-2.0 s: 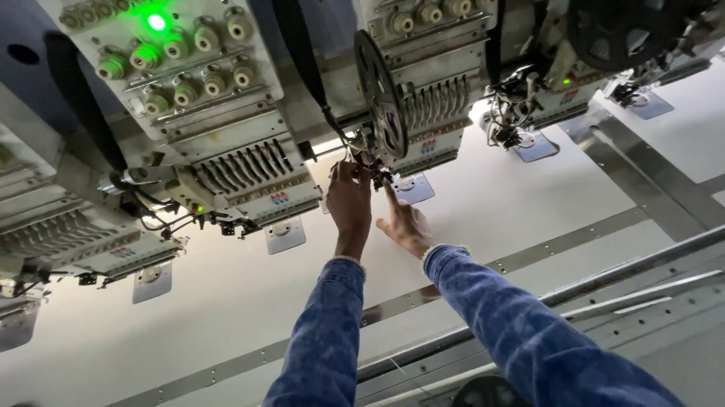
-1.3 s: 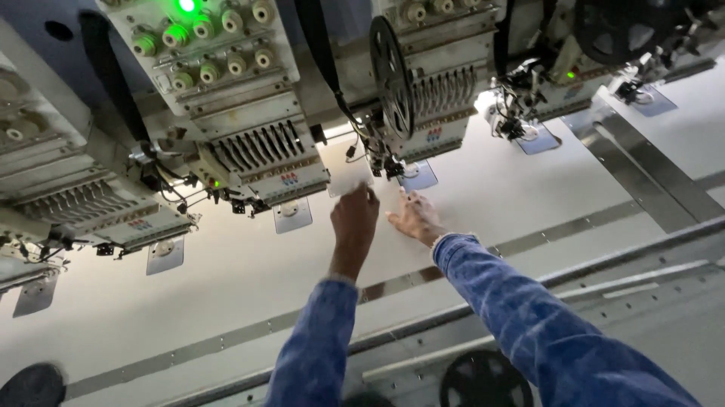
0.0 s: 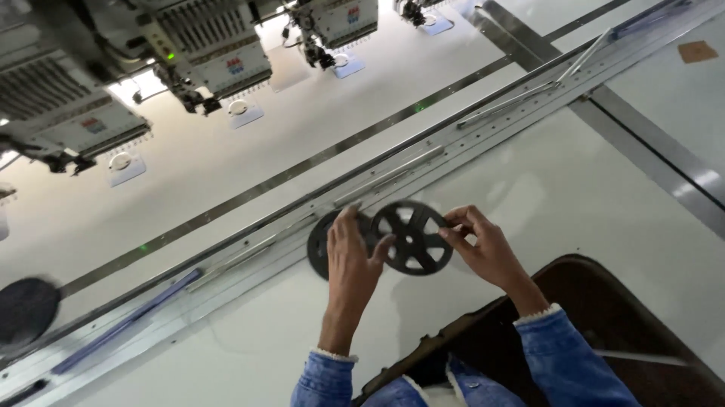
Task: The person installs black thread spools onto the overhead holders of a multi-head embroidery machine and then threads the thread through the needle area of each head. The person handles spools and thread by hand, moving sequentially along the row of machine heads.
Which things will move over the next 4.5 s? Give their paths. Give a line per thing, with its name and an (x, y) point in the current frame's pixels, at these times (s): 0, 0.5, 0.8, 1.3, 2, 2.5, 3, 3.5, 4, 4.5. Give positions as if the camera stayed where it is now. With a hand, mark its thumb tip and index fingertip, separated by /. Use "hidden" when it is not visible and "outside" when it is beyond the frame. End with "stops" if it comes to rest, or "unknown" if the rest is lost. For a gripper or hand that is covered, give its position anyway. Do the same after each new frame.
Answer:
black spoked plastic reel: (411, 239) (304, 342) (268, 332) (293, 278) (285, 311) (224, 326) (259, 317) (223, 294) (206, 260) (220, 224)
left hand: (394, 239)/(358, 207) (296, 287)/(305, 276) (244, 294)/(253, 282) (245, 275)/(253, 263) (295, 288)/(301, 271) (229, 296)/(235, 281) (259, 316)/(244, 272) (190, 281)/(198, 271) (178, 244)/(192, 228) (121, 273)/(125, 241)
right hand: (439, 231)/(443, 219) (389, 306)/(388, 291) (396, 289)/(392, 291) (373, 290)/(360, 272) (334, 289)/(327, 276) (337, 286)/(334, 298) (288, 307)/(291, 295) (274, 289)/(278, 283) (243, 257)/(249, 263) (271, 229)/(251, 210)

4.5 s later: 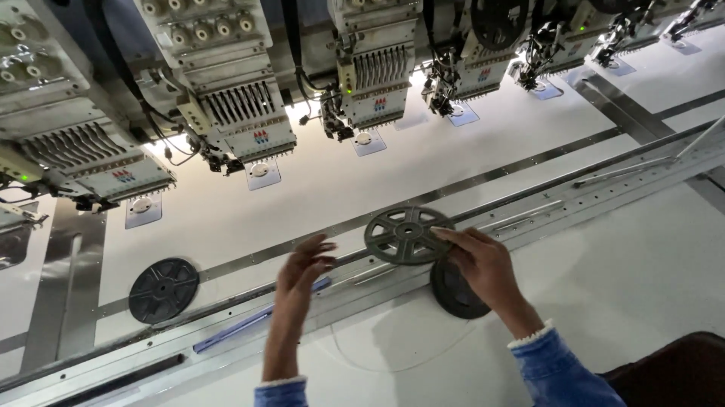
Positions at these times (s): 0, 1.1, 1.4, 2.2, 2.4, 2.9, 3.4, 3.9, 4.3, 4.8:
black spoked plastic reel: (409, 234) (385, 236) (375, 241) (309, 55) (311, 49) (334, 41) (346, 53) (339, 56) stops
black spoked plastic reel: (460, 284) (460, 284) (460, 284) (460, 284) (460, 284) (460, 284) (460, 284) (467, 278) (471, 284) (474, 332)
left hand: (324, 262)/(324, 235) (356, 242)/(360, 239) (342, 242)/(347, 235) (308, 57)/(317, 67) (307, 46)/(317, 46) (327, 47)/(317, 33) (329, 45)/(324, 39) (437, 278)/(435, 269) (438, 288)/(433, 269) (462, 301)/(469, 288)
right hand: (449, 247)/(438, 226) (413, 289)/(402, 292) (425, 264)/(416, 260) (332, 42)/(340, 54) (327, 46)/(321, 42) (363, 56)/(367, 49) (467, 228)/(464, 224) (484, 270)/(499, 264) (492, 284)/(503, 272) (502, 308)/(498, 290)

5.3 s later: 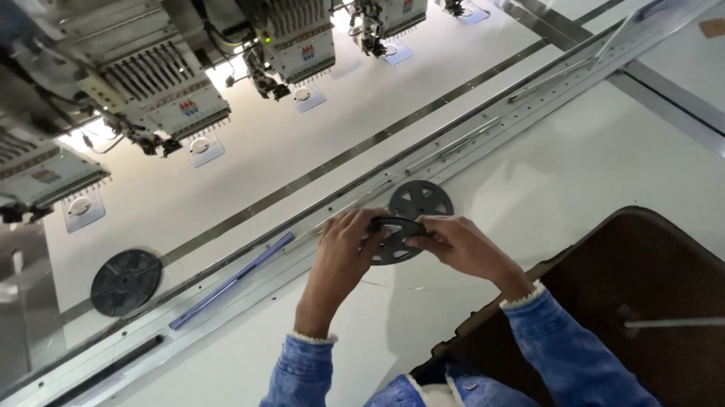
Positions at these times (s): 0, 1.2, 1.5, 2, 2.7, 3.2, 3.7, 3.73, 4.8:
black spoked plastic reel: (393, 240) (342, 258) (319, 243) (247, 267) (83, 186) outside outside outside (23, 49)
left hand: (392, 233)/(387, 211) (329, 246)/(330, 235) (283, 242)/(288, 235) (220, 259)/(224, 250) (85, 183)/(91, 175) outside outside outside (18, 55)/(23, 57)
right hand: (411, 241)/(412, 239) (366, 258)/(362, 234) (352, 244)/(356, 244) (280, 263)/(299, 261) (139, 231)/(132, 205) outside/(12, 49) outside (0, 51)/(2, 46) (285, 228)/(277, 225)

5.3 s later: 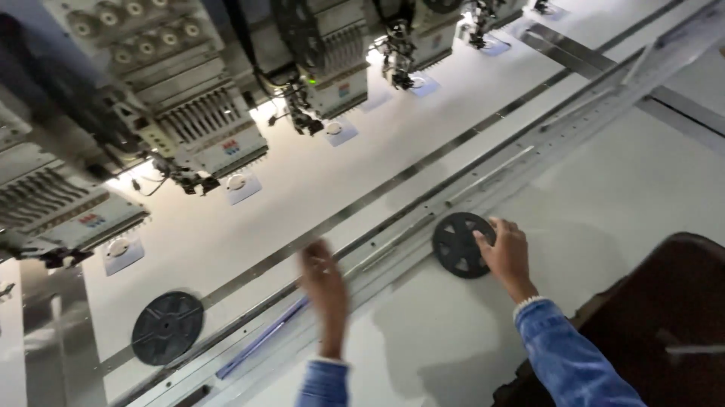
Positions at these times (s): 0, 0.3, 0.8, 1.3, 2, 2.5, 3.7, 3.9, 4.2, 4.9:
black spoked plastic reel: (464, 244) (465, 243) (458, 256) (466, 274) (400, 326) (293, 387) (188, 393) (141, 405) (47, 384) outside
left hand: (314, 254)/(318, 244) (448, 267)/(438, 253) (430, 268)/(420, 259) (457, 264)/(458, 250) (376, 332)/(372, 318) (255, 402)/(259, 385) outside/(161, 399) outside outside/(80, 360) outside
right hand: (476, 232)/(490, 220) (485, 236)/(500, 227) (499, 269)/(491, 263) (503, 264)/(496, 258) (435, 303)/(429, 300) (328, 368)/(320, 352) (194, 402)/(193, 390) (161, 402)/(156, 390) (68, 393)/(61, 385) outside

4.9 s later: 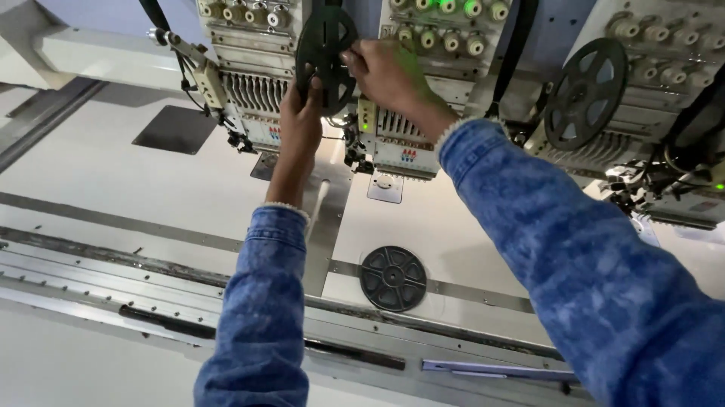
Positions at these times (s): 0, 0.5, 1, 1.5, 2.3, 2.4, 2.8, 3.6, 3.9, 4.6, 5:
black spoked plastic reel: (327, 61) (319, 61) (322, 61) (342, 63) (342, 77) stops
black spoked plastic reel: (393, 278) (393, 278) (393, 278) (393, 278) (393, 278) (391, 279) (394, 272) outside outside outside outside
left hand: (316, 80)/(322, 71) (309, 79)/(307, 62) (306, 75)/(323, 57) (334, 74)/(337, 61) (365, 270)/(361, 263) (367, 279)/(358, 270) (370, 280)/(348, 270) outside outside outside outside
right hand: (343, 55)/(354, 73) (337, 68)/(331, 60) (339, 97)/(329, 59) (359, 100)/(354, 44) (418, 267)/(417, 256) (414, 278)/(419, 265) (422, 275)/(437, 253) outside outside outside outside

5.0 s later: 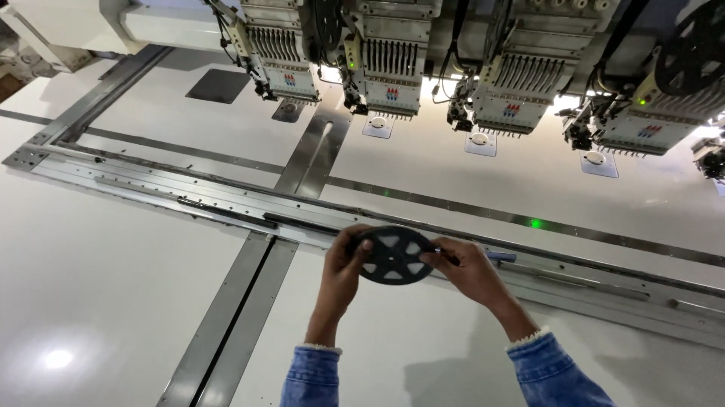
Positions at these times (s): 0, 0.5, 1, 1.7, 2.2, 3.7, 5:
black spoked plastic reel: (392, 256) (396, 256) (427, 250) (302, 131) (195, 27) (187, 1) outside
left hand: (371, 241)/(375, 227) (378, 243)/(383, 232) (396, 236)/(368, 229) (290, 129)/(283, 130) (192, 31)/(187, 25) outside outside
right hand: (422, 253)/(418, 251) (427, 252)/(420, 255) (443, 256)/(438, 256) (342, 166)/(345, 159) (224, 54)/(220, 47) outside (208, 38)/outside

